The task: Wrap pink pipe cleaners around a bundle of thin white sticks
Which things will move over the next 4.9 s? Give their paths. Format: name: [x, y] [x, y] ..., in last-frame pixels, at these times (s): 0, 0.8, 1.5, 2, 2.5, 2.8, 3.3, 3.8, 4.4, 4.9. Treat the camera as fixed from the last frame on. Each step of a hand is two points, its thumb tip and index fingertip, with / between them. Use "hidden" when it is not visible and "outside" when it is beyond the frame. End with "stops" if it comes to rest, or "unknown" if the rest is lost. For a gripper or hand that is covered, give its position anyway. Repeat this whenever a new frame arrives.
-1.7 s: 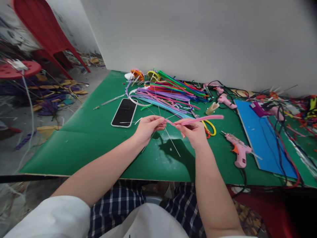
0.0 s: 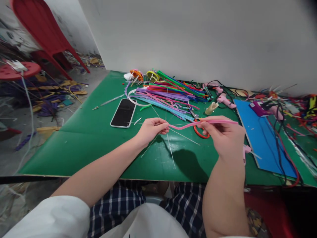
bundle of thin white sticks: [167, 127] [159, 120] [161, 117] [162, 119] [163, 119] [166, 119] [169, 121] [165, 121] stops
pink pipe cleaner: [202, 122] [185, 124] [175, 137] [170, 135] [180, 129] [182, 110] [184, 103] [172, 111] [177, 128] [183, 127]
left hand: [170, 124]/[169, 125] [162, 116]/[162, 117] [165, 117]/[164, 114] [164, 117]/[163, 114] [164, 117]/[164, 113] [166, 125]/[168, 112] [170, 123]/[172, 119] [168, 120]/[169, 120] [167, 119]/[168, 119] [167, 120]/[165, 120]
right hand: [202, 123]/[201, 122] [175, 134]/[173, 123] [174, 129]/[167, 123] [163, 133]/[157, 130] [164, 129]/[160, 126] [174, 123]/[169, 121] [178, 121]/[173, 121] [173, 125]/[168, 123] [173, 126]/[169, 120] [172, 127]/[170, 129]

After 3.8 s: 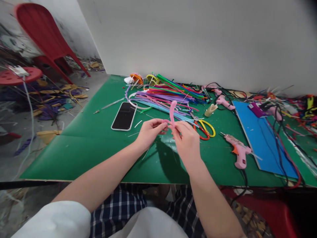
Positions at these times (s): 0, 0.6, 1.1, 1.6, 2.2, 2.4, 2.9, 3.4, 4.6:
bundle of thin white sticks: [165, 124] [165, 123] [165, 124] [166, 125] [165, 124] [165, 124] [165, 124] [166, 124] [168, 130]
pink pipe cleaner: [172, 114] [177, 131] [183, 130] [185, 127] [179, 130] [179, 130] [180, 132] [179, 132] [185, 109]
left hand: [168, 123]/[169, 122] [167, 122]/[168, 121] [167, 123]/[165, 123] [167, 123]/[166, 123] [168, 123]/[165, 122] [168, 123]/[165, 123] [168, 124]/[166, 122] [168, 124]/[167, 124] [170, 131]/[171, 129]
right hand: [173, 127]/[169, 126] [173, 129]/[169, 123] [172, 130]/[170, 132] [172, 130]/[170, 130] [171, 128]/[168, 126] [171, 128]/[168, 126] [171, 128]/[168, 127] [173, 129]/[171, 129] [172, 130]/[172, 133]

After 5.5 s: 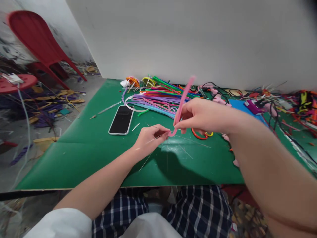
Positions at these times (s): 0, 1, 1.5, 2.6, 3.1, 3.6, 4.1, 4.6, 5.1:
pink pipe cleaner: [181, 106] [178, 120] [173, 121] [185, 157] [179, 159] [180, 158] [181, 156] stops
left hand: [170, 135]/[170, 133] [169, 135]/[166, 136] [168, 134]/[165, 133] [166, 127]/[163, 128] [167, 129]/[166, 129] [167, 129]/[168, 128] [168, 130]/[170, 128] [168, 131]/[170, 128] [164, 133]/[170, 126]
right hand: [178, 128]/[181, 128] [172, 124]/[173, 125] [173, 128]/[170, 126] [169, 131]/[167, 132] [167, 132]/[168, 131] stops

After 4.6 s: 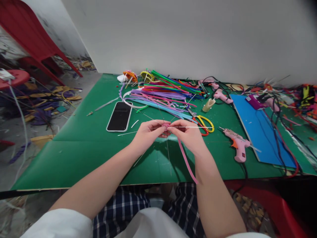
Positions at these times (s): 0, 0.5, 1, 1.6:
bundle of thin white sticks: [166, 126] [166, 126] [173, 122] [177, 119]
pink pipe cleaner: [183, 153] [185, 153] [190, 153] [193, 152]
left hand: [169, 127]/[171, 124] [165, 130]/[171, 122] [161, 123]/[162, 123] [121, 114]/[125, 112]
right hand: [168, 129]/[169, 128] [169, 129]/[170, 127] [177, 122]/[177, 123] [182, 120]/[181, 121]

